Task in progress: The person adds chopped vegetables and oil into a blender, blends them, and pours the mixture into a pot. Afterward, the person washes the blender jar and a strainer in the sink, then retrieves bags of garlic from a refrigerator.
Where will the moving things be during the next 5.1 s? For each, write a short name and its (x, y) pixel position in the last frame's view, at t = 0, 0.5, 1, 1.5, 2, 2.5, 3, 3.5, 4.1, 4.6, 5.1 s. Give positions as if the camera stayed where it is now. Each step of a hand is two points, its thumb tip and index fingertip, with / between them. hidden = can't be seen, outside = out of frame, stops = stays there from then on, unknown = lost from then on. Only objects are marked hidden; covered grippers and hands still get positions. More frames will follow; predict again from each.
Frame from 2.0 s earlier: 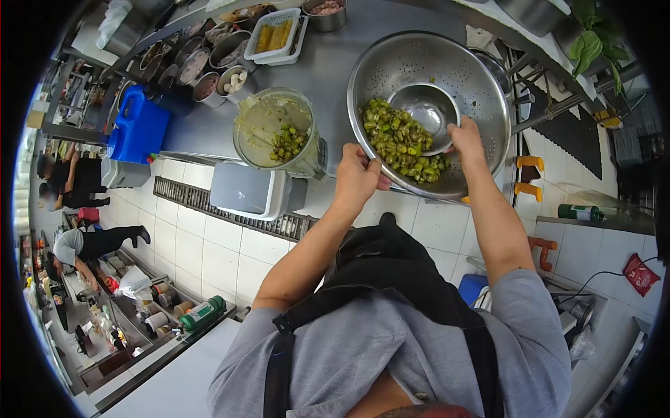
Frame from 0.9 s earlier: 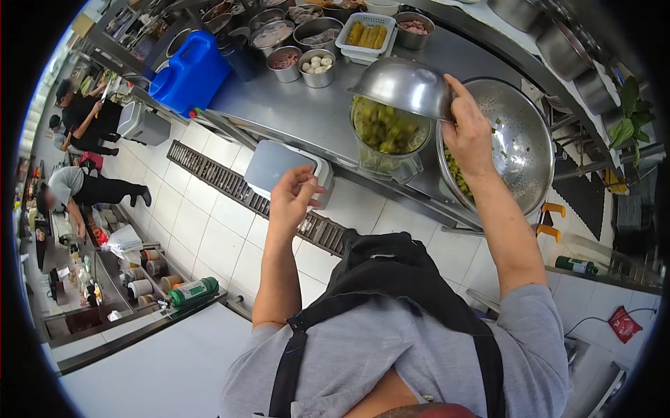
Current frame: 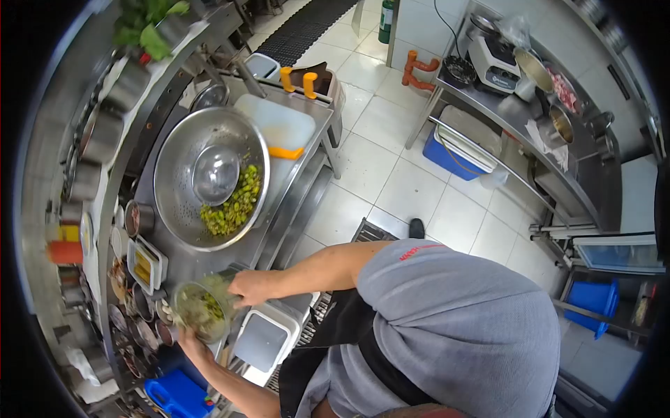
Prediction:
clear blender jar: (205, 308) (449, 156) (544, 92) (538, 92) stops
steel oil pot: (558, 126) (558, 126) (558, 126) (558, 126) (559, 131) (583, 111) (579, 96) (578, 89) (577, 90) (582, 109) (558, 134)
black blender lid: (457, 72) (457, 72) (457, 72) (457, 72) (457, 72) (457, 72) (457, 72) (457, 72) (456, 70) (455, 67) (447, 40)
left hand: (193, 325)/(187, 312) (415, 155)/(403, 156) (472, 87)/(460, 96) (469, 79)/(457, 80) (451, 85)/(439, 84) (433, 54)/(428, 64) (393, 109)/(389, 122) (406, 90)/(405, 103) (451, 57)/(448, 68) (449, 58)/(450, 59) (441, 36)/(452, 37)
right hand: (240, 305)/(241, 294) (478, 174)/(480, 170) (544, 115)/(546, 119) (546, 131)/(551, 131) (569, 147)/(568, 151) (602, 123)/(603, 128) (600, 95)/(603, 102) (597, 84)/(599, 86) (596, 85)/(600, 87) (603, 112)/(603, 117) (568, 145)/(566, 149)

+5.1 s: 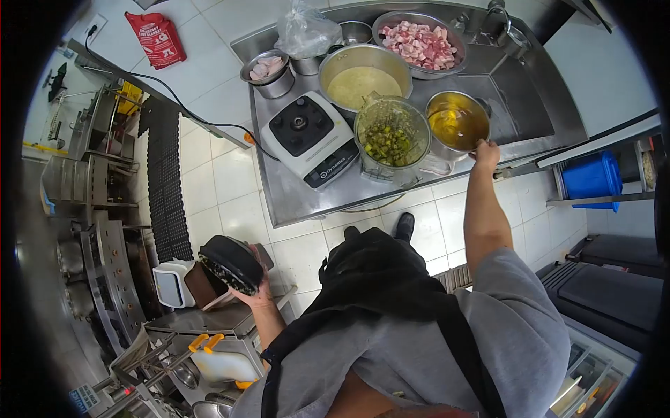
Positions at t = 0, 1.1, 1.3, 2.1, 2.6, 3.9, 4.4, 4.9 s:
clear blender jar: (392, 138) (352, 78) (293, 60) (275, 82) (288, 89) stops
black blender lid: (231, 265) (243, 253) (240, 255) (154, 75) (264, 47) (266, 41) stops
left hand: (223, 269)/(231, 245) (214, 271)/(224, 243) (211, 276)/(221, 248) (115, 93)/(127, 53) (274, 39)/(261, 8) (266, 37)/outside (276, 44)/outside (279, 50)/(270, 6)
right hand: (478, 136)/(478, 141) (443, 56)/(428, 83) (368, 18)/(363, 45) (330, 43)/(323, 64) (349, 144)/(355, 134) stops

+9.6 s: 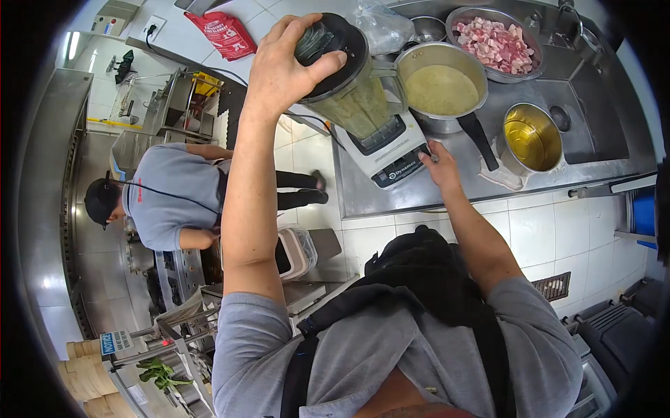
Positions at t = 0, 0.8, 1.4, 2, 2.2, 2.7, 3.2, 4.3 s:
right hand: (420, 152)/(430, 139) (421, 151)/(430, 139) (420, 149)/(429, 140) (420, 150)/(429, 140) (420, 152)/(430, 140) (421, 152)/(430, 139) (422, 151)/(430, 139) (375, 49)/(374, 67)

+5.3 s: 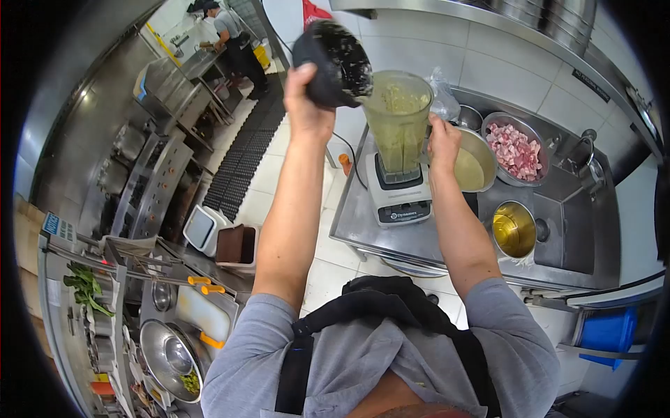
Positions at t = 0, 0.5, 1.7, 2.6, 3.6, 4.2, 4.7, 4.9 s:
clear blender jar: (398, 123) (465, 123) (476, 139) (512, 156) (485, 191) (460, 215) (451, 218) (451, 218)
black blender lid: (333, 65) (295, 229) (340, 213) (334, 210) (350, 210) (342, 216) stops
left hand: (307, 65)/(313, 45) (273, 235)/(287, 221) (323, 211)/(334, 207) (313, 208)/(331, 203) (331, 199)/(346, 202) (316, 208)/(325, 217) (313, 235)/(319, 243) (329, 322)/(329, 327)
right hand: (431, 112)/(430, 129) (492, 101)/(505, 117) (459, 142)/(467, 135) (529, 133)/(541, 150) (506, 230)/(496, 242) (466, 244)/(464, 255) (459, 261)/(466, 253) (440, 305)/(441, 301)

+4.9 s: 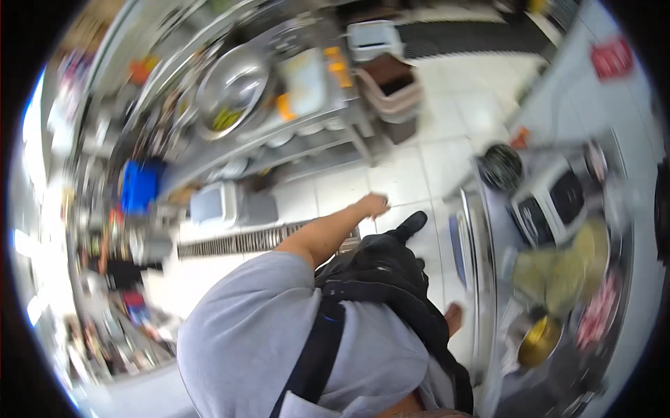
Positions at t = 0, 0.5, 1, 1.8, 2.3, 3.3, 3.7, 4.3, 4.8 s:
small steel bowl: (241, 88) (241, 88) (244, 93) (216, 93) (222, 61) (336, 220) (369, 228) (600, 305) (594, 288)
large steel colander: (232, 92) (232, 92) (231, 96) (208, 101) (240, 86) (335, 232) (356, 225) (522, 179) (543, 155)
left hand: (387, 205)/(381, 207) (209, 167)/(214, 168) (204, 129)/(203, 132) (184, 135)/(187, 131) (199, 136)/(202, 127) (287, 251)/(286, 247) (289, 244)/(297, 234) (438, 202)/(444, 189) (477, 157)/(481, 145)
right hand: (452, 303)/(454, 302) (416, 217)/(421, 217) (248, 80)/(251, 69) (217, 75)/(222, 68) (234, 46)/(232, 39) (348, 240)/(349, 236) (386, 256)/(391, 250) (596, 342)/(600, 338) (597, 317)/(602, 319)

